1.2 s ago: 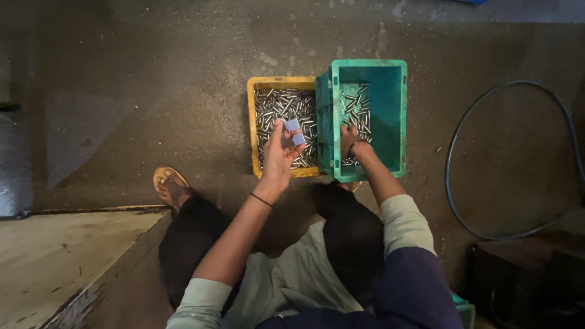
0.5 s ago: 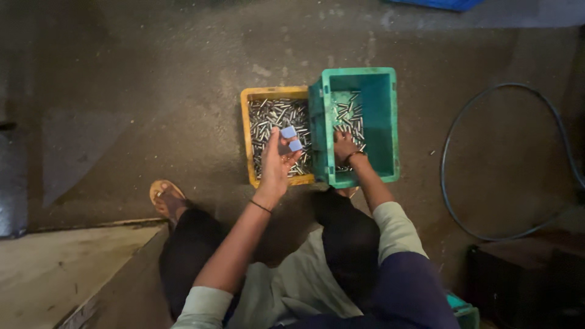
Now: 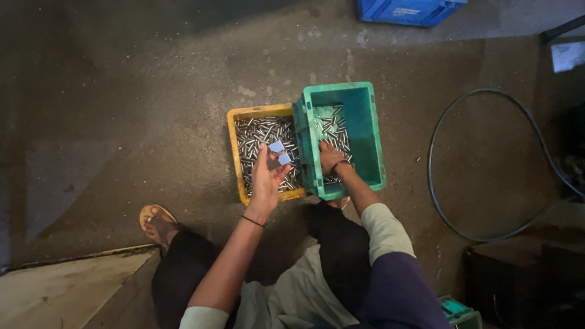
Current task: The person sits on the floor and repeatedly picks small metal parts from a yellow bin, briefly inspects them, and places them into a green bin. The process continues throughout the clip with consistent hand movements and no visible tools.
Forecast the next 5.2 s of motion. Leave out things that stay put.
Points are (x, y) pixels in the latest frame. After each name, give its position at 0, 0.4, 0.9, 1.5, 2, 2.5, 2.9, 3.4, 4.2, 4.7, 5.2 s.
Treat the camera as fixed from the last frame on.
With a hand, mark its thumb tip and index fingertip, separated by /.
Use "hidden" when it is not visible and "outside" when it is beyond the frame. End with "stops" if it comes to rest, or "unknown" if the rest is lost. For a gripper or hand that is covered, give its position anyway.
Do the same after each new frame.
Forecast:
slotted metal gauge plate: (280, 153) (281, 154) (282, 154) (284, 152) (289, 137) (259, 126) (266, 133) (272, 144) (277, 162) stops
handful of small steel pins: hidden hidden hidden (338, 138) (313, 142) (268, 152) (272, 159) (271, 168) (265, 180) stops
single steel pin: hidden hidden hidden hidden hidden hidden hidden (307, 128) (296, 160) (295, 158) (287, 159)
left hand: (261, 144)/(274, 153) (263, 145)/(276, 152) (263, 145)/(277, 153) (265, 145)/(277, 153) (276, 138)/(294, 135) (244, 133)/(266, 128) (251, 139)/(264, 140) (259, 148)/(271, 151) (264, 154)/(270, 169) stops
right hand: (311, 169)/(309, 151) (311, 161)/(311, 150) (310, 153)/(310, 146) (322, 138)/(328, 128) (300, 150)/(306, 137) (258, 151)/(261, 147) (257, 163)/(258, 160) (297, 129)/(296, 114) (295, 164)/(291, 157) (296, 161)/(292, 156) (297, 160)/(295, 154)

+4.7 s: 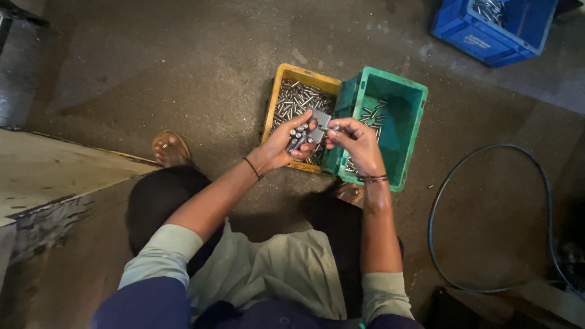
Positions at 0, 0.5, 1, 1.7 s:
slotted metal gauge plate: (317, 124) (317, 120) (316, 120) (303, 102)
handful of small steel pins: (298, 137) (298, 134) (298, 135) (295, 126)
left hand: (307, 112)/(309, 129) (306, 108)/(309, 125) (305, 108)/(309, 125) (292, 101)/(301, 108)
right hand: (332, 132)/(330, 126) (335, 130)/(335, 124) (332, 128)/(331, 122) (316, 127)/(316, 125)

